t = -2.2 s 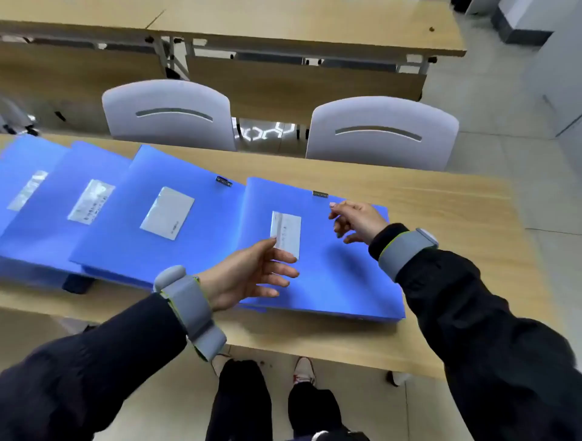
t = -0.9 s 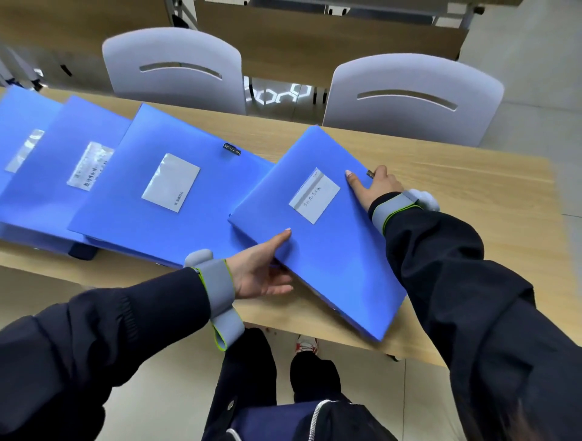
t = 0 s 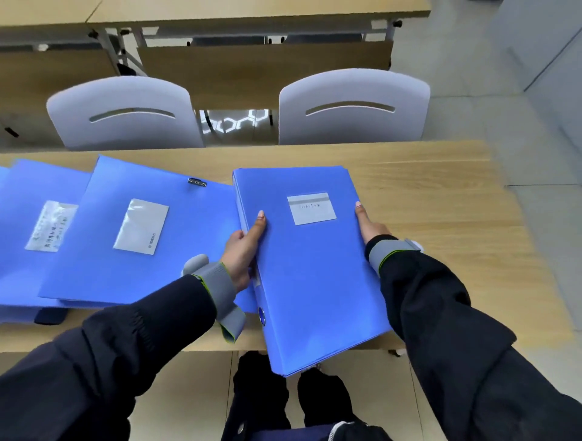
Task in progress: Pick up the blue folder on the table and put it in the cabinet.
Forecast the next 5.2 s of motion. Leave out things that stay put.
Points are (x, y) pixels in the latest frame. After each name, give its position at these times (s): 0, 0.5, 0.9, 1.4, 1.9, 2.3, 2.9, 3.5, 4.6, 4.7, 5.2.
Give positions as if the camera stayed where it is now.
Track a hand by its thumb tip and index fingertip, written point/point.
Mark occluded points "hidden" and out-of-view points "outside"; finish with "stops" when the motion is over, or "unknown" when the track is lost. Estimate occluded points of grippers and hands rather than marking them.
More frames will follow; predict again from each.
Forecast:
blue box folder with grey-striped label: (314, 264) (364, 186) (522, 197) outside hidden hidden hidden hidden hidden hidden hidden
left hand: (265, 211)/(270, 232) (328, 105)/(335, 123) (518, 69)/(525, 89) unknown
right hand: (355, 201)/(356, 232) (474, 139)/(430, 184) outside unknown

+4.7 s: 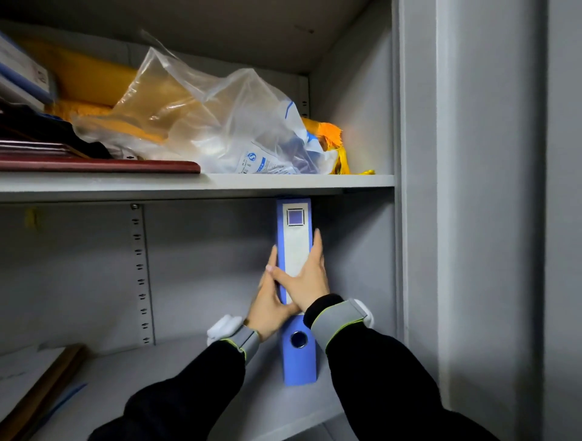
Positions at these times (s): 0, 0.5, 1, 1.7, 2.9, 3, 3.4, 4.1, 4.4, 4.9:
blue box folder with grey-striped label: (296, 291) (319, 275) (324, 270) (300, 277) (320, 278) (320, 280) (322, 278) hidden hidden hidden
left hand: (307, 305)/(278, 247) (337, 299)/(317, 257) (335, 297)/(320, 260) (308, 285)/(287, 250) (330, 297)/(310, 256) (325, 289)/(310, 256) (287, 279)/(296, 276) unknown
right hand: (268, 266)/(317, 229) (324, 259)/(358, 236) (327, 262)/(364, 242) (298, 262)/(328, 252) (324, 250)/(366, 235) (324, 250)/(360, 235) (308, 263)/(296, 263) unknown

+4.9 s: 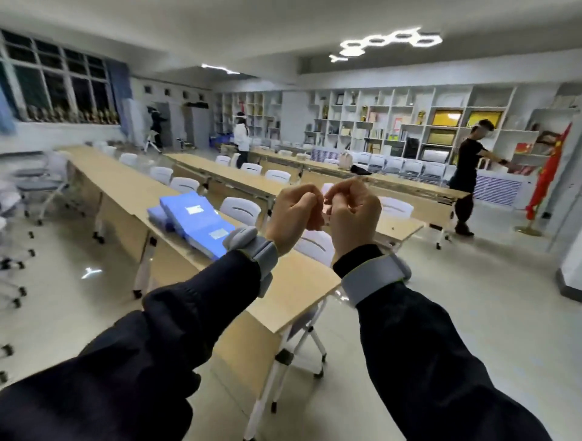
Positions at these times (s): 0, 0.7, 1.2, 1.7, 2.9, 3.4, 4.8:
blue box folder with plain white label: (216, 238) (216, 238) (216, 238) (224, 248) (248, 230) (300, 229) hidden
left hand: (311, 202)/(322, 211) (184, 218)/(191, 220) (202, 235)/(206, 237) (211, 243)/(203, 259) (234, 213)/(233, 221) (291, 204)/(292, 214) unknown
right hand: (339, 199)/(328, 195) (225, 204)/(218, 204) (240, 227)/(234, 228) (240, 237)/(249, 235) (273, 220)/(267, 234) (331, 221)/(321, 239) unknown

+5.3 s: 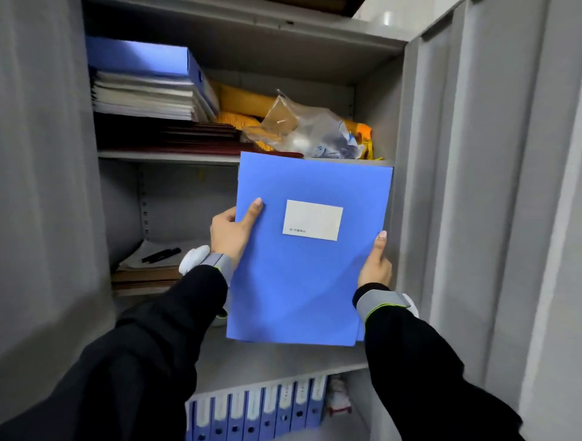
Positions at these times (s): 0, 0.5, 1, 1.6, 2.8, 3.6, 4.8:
blue box folder with plain white label: (307, 250) (303, 214) (287, 214) (287, 215) (332, 215) (332, 212) hidden
left hand: (260, 198)/(262, 215) (267, 190)/(268, 203) (258, 192)/(259, 196) (280, 204)/(265, 198) (336, 222)/(328, 206) (319, 216)/(320, 213) unknown
right hand: (382, 233)/(358, 246) (349, 204)/(334, 209) (326, 205)/(315, 211) (293, 212)/(302, 204) (335, 213)/(348, 198) (335, 210)/(328, 203) unknown

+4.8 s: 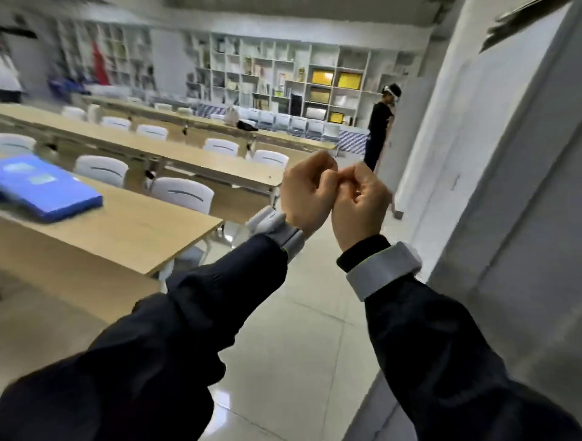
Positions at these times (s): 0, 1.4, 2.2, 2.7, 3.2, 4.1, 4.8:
blue box folder with handwritten label: (50, 189) (50, 189) (50, 189) (49, 195) (52, 197) (108, 137) (165, 187)
left hand: (327, 177)/(333, 184) outside/(5, 169) (16, 184)/(11, 190) (20, 189)/(12, 205) (16, 182)/(21, 202) (88, 121)/(92, 130) (173, 154)/(177, 168)
right hand: (350, 180)/(333, 183) (87, 166)/(77, 167) (75, 175)/(76, 176) (75, 184)/(87, 188) (76, 185)/(92, 197) (129, 135)/(130, 151) (139, 183)/(154, 214)

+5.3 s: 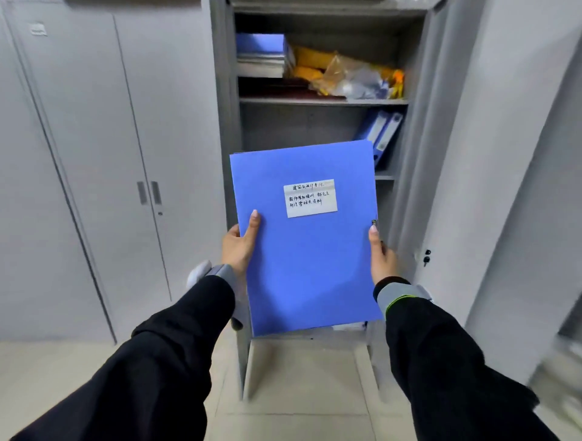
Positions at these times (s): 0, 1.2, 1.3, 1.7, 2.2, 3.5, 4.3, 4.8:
blue box folder with handwritten label: (307, 238) (339, 142) (338, 138) (328, 137) (324, 137) (352, 139) (353, 134) hidden
left hand: (257, 212)/(263, 226) (316, 131)/(315, 133) (316, 128)/(315, 129) (307, 128)/(307, 130) (310, 129)/(306, 133) (357, 142)/(352, 137) (330, 137)/(334, 139) (260, 148)/(263, 149)
right hand: (370, 226)/(360, 246) (369, 138)/(362, 141) (366, 136)/(361, 138) (352, 135)/(348, 139) (342, 139)/(343, 142) (364, 141)/(369, 131) (335, 135)/(334, 134) (267, 143)/(266, 143)

